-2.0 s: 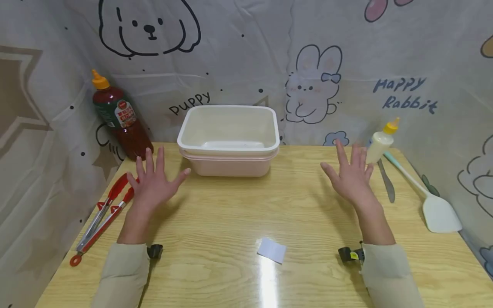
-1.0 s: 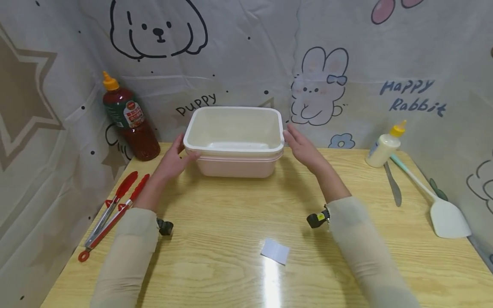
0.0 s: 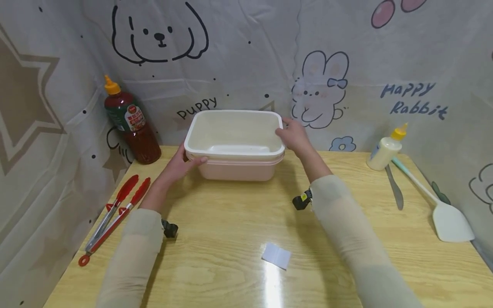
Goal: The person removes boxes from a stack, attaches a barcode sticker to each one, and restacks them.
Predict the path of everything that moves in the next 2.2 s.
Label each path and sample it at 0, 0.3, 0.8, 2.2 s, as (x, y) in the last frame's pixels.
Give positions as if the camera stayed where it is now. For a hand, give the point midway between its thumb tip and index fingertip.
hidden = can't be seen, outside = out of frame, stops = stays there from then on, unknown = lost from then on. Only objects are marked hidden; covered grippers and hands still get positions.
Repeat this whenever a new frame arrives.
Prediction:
white plastic box: (235, 136) (235, 136) (234, 133) (265, 103)
right hand: (278, 125) (278, 123) (278, 119) (312, 81)

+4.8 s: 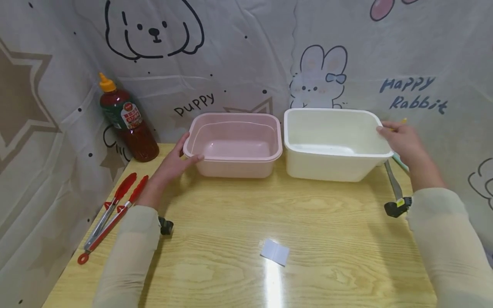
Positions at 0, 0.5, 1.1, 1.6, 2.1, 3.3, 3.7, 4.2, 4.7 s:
white sticker backing sheet: (275, 252) (275, 252) (275, 252) (275, 252) (275, 252) (275, 252) (274, 251) (273, 219) (269, 214)
right hand: (375, 125) (374, 126) (361, 142) (361, 141) (370, 138) (304, 177) (301, 177) (294, 183) (280, 203)

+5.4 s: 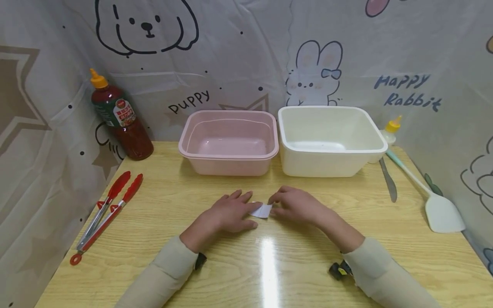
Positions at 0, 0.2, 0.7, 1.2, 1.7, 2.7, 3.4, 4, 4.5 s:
white sticker backing sheet: (263, 210) (263, 211) (261, 212) (259, 212) (260, 212) (260, 208) (267, 200) (265, 190) (261, 189)
small barcode sticker: hidden hidden hidden hidden hidden hidden (272, 196) (266, 183) (262, 182)
left hand: (259, 211) (258, 211) (258, 212) (256, 214) (251, 211) (252, 211) (257, 199) (259, 194) (257, 190)
right hand: (269, 207) (269, 209) (267, 211) (265, 212) (265, 212) (265, 211) (269, 188) (266, 178) (263, 179)

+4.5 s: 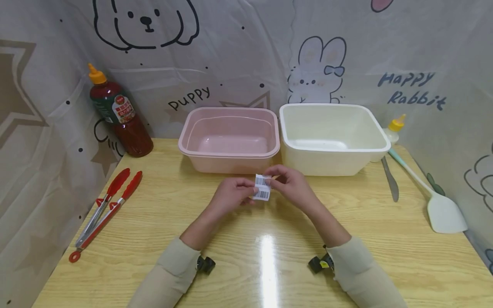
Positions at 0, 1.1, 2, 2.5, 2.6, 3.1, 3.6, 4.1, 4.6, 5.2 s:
white sticker backing sheet: (262, 187) (262, 192) (262, 191) (263, 191) (264, 191) (264, 194) (267, 218) stops
small barcode sticker: (263, 181) (261, 185) (262, 183) (264, 182) (265, 182) (275, 174) (278, 172) (266, 179) (259, 178) (256, 179)
left hand: (257, 189) (259, 189) (257, 190) (257, 191) (257, 191) (258, 196) (259, 212) (265, 185) (260, 179) (256, 181)
right hand: (264, 178) (260, 187) (262, 185) (268, 181) (270, 179) (279, 170) (282, 168) (270, 176) (264, 181) (261, 178)

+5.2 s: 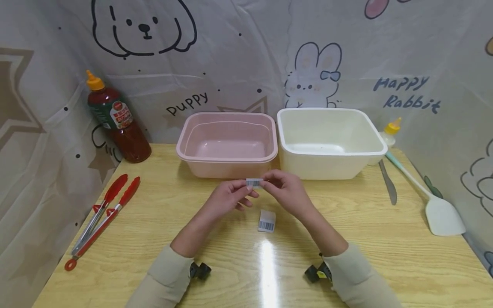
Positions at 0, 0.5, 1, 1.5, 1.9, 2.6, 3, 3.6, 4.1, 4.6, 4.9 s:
small barcode sticker: (254, 183) (238, 179) (228, 175) (227, 173) stops
left hand: (254, 185) (232, 177) (224, 174) (222, 173) stops
right hand: (259, 182) (244, 177) (235, 177) (233, 175) stops

